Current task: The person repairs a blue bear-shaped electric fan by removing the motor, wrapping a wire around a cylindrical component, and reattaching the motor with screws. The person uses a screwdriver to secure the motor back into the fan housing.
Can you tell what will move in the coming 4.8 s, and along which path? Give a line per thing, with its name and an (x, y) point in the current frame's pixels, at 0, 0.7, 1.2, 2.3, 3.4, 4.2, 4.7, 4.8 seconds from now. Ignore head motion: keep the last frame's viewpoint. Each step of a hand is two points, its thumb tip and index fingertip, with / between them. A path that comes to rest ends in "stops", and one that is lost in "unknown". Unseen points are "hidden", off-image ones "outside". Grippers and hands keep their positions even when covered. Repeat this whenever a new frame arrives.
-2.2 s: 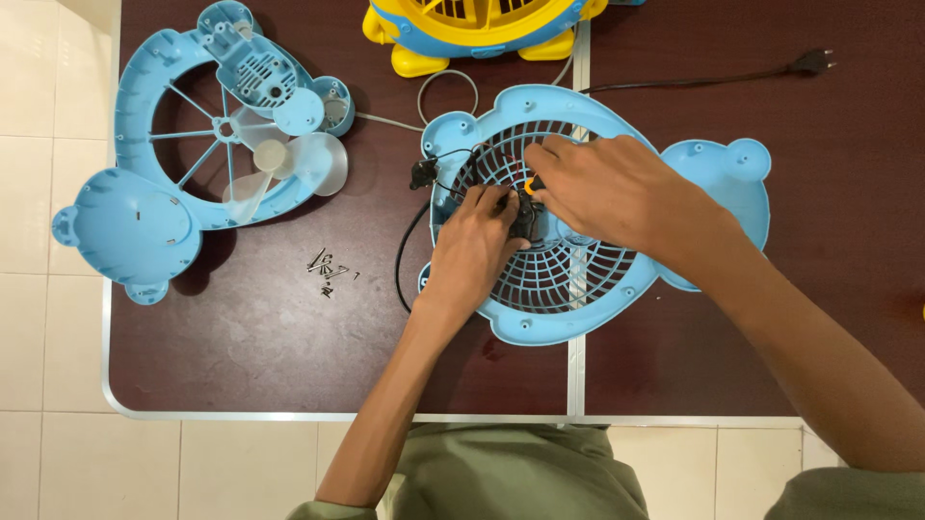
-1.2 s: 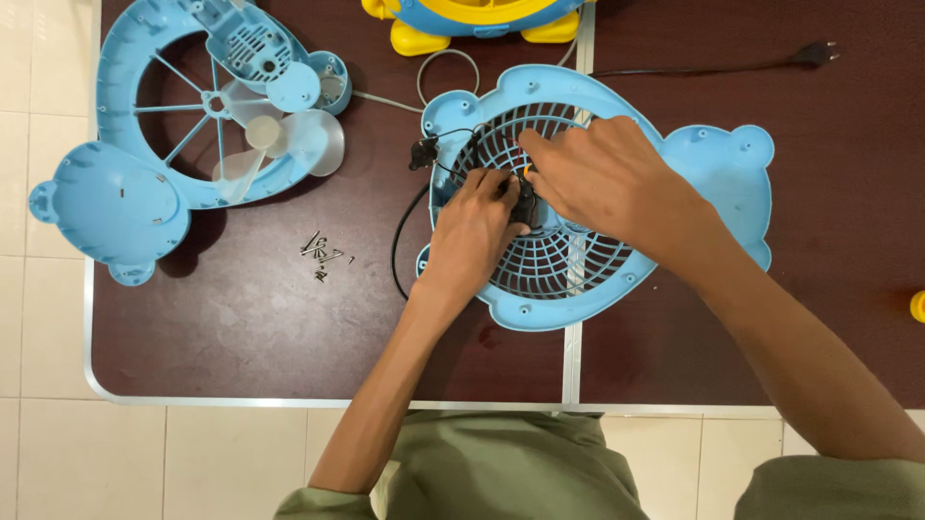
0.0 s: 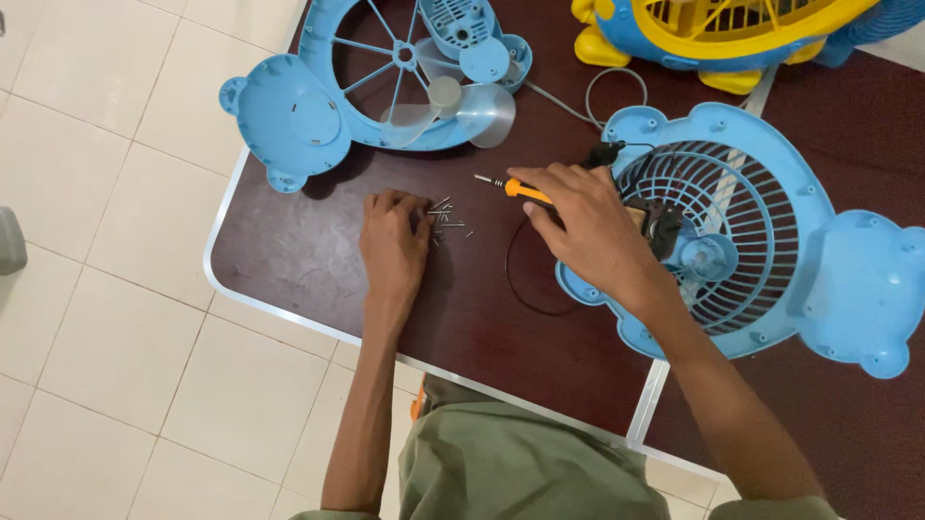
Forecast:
orange and black screwdriver: (529, 192) (616, 172) (603, 182) (727, 217) (735, 238) (752, 270) stops
left hand: (430, 217)/(425, 203) (419, 211)/(415, 208) (422, 207)/(421, 205) (681, 226)/(687, 211) (656, 247)/(677, 237) (661, 254)/(672, 244) stops
right hand: (525, 209)/(508, 171) (597, 191)/(601, 139) (584, 197)/(584, 153) (701, 227)/(707, 202) (712, 238)/(712, 223) (715, 265)/(738, 265) stops

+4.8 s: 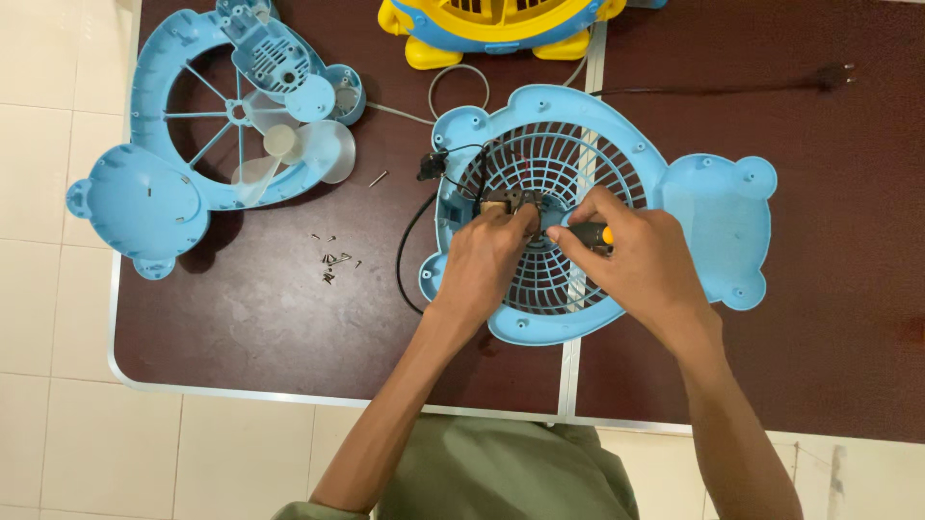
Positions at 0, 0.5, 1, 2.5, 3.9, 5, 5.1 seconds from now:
orange and black screwdriver: (585, 234) (580, 231) (535, 226) hidden (534, 232) (528, 233) (525, 237)
right hand: (553, 236)/(581, 225) (550, 237)/(578, 227) (522, 246)/(539, 225) (537, 247)/(566, 214) (551, 246)/(555, 227) (531, 252)/(539, 218) (536, 254)/(534, 221)

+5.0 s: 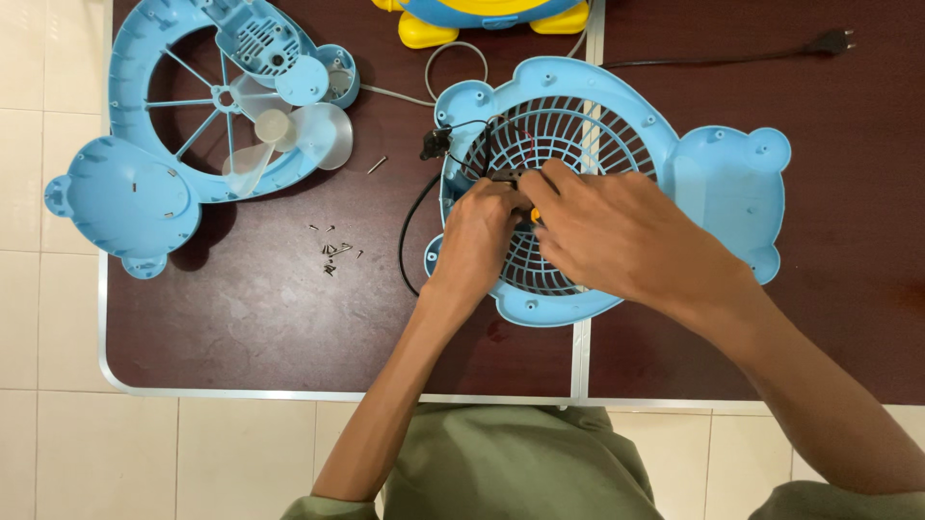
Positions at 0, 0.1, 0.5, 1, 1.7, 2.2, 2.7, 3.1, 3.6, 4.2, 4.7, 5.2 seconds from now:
orange and black screwdriver: (536, 215) (533, 220) (550, 208) (548, 206) (558, 196) (560, 198) (550, 201) (554, 199) (561, 202) stops
left hand: (514, 220)/(527, 206) (514, 218)/(521, 208) (516, 214)/(524, 206) (536, 227)/(539, 192) (535, 220)/(537, 190) (544, 218)/(541, 189) (542, 223)/(538, 183) (542, 219)/(544, 179) (552, 223)/(552, 190) (549, 230)/(551, 187) (547, 227)/(546, 186) (552, 224)/(541, 193)
right hand: (540, 235)/(547, 199) (545, 237)/(542, 202) (536, 230)/(573, 197) (533, 233)/(571, 193) (538, 223)/(577, 190) (537, 221)/(569, 188) (536, 225)/(551, 185) (545, 215)/(546, 177) (546, 212)/(555, 176) (537, 225)/(564, 198) (534, 228)/(565, 203) (540, 220)/(561, 187)

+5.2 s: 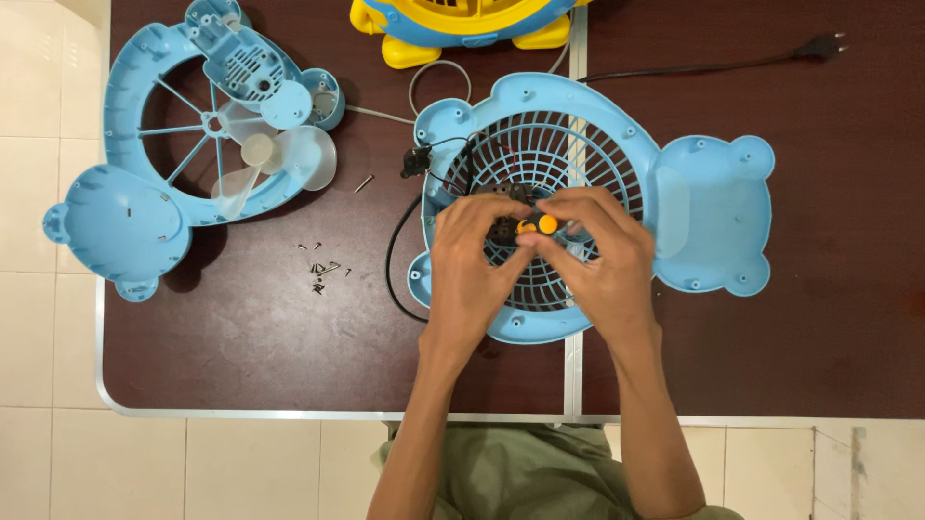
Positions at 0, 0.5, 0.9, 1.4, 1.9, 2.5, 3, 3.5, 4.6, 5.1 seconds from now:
orange and black screwdriver: (542, 225) (536, 219) (537, 217) (540, 225) (537, 227) (545, 225) (545, 222) (539, 214) (537, 211) (538, 206)
metal fan motor with copper coil: (504, 212) (504, 212) (504, 212) (504, 212) (504, 212) (504, 212) (504, 212) (504, 212) (514, 204) (511, 194)
left hand: (536, 241)/(522, 211) (534, 236)/(522, 198) (527, 240)/(524, 206) (535, 244)/(533, 212) (533, 243)/(527, 213) (543, 245)/(534, 210) (542, 245)/(532, 202) (534, 234)/(531, 196) (532, 232)/(523, 193) (522, 225)/(520, 198)
right hand: (523, 238)/(543, 205) (523, 234)/(529, 200) (529, 236)/(530, 200) (520, 241)/(549, 215) (518, 238)/(554, 221) (522, 242)/(561, 224) (525, 233)/(545, 202) (532, 229)/(539, 199) (528, 224)/(532, 191) (527, 220)/(532, 190)

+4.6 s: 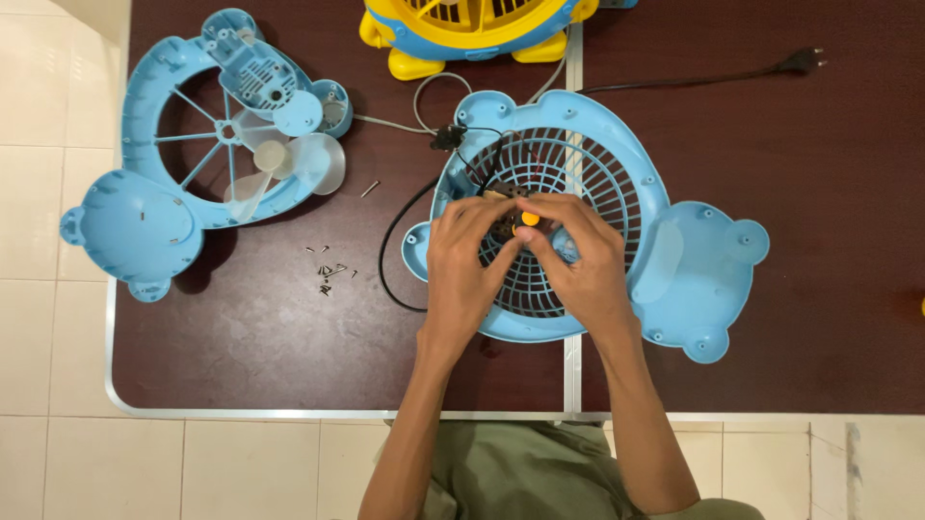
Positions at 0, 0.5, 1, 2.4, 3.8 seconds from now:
orange and black screwdriver: (528, 220) (528, 215) (525, 211) (387, 236) (358, 269)
left hand: (523, 240)/(514, 201) (514, 233)/(512, 206) (516, 235)/(512, 203) (367, 216)/(358, 195) (318, 281)/(314, 270)
right hand: (519, 232)/(523, 201) (517, 228)/(523, 199) (514, 226)/(519, 195) (391, 253)/(397, 231) (363, 281)/(367, 260)

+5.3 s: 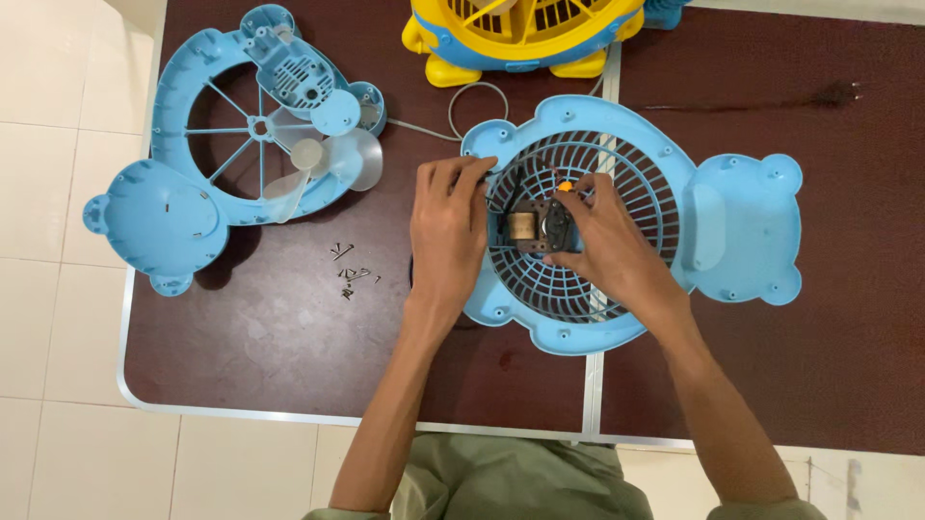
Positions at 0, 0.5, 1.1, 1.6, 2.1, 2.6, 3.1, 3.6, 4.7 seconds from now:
orange and black screwdriver: (575, 188) (596, 181) (644, 201) (665, 208) (636, 206) (615, 204) (613, 198) hidden (655, 213)
blue bear-shaped fan housing with mesh grille: (607, 225) (615, 222) (630, 225) (622, 222) (610, 217) (611, 220) (606, 217) (619, 219) (618, 223)
metal fan motor with copper coil: (539, 227) (560, 220) (601, 231) (616, 235) (596, 237) (572, 235) (538, 220) (537, 220) (489, 177)
left hand: (483, 187)/(492, 160) (512, 178)/(520, 152) (566, 167)/(581, 131) (585, 194)/(626, 134) (563, 260)/(598, 201) (548, 269)/(569, 200) (528, 255)/(532, 181) (529, 258)/(531, 182) (518, 205)/(469, 151)
right hand: (546, 270)/(555, 193) (565, 261)/(576, 185) (594, 275)/(624, 196) (607, 276)/(637, 202) (579, 278)/(604, 198) (570, 279)/(585, 199) (613, 212)/(598, 188) (568, 153)/(565, 132) (537, 185)/(532, 127)

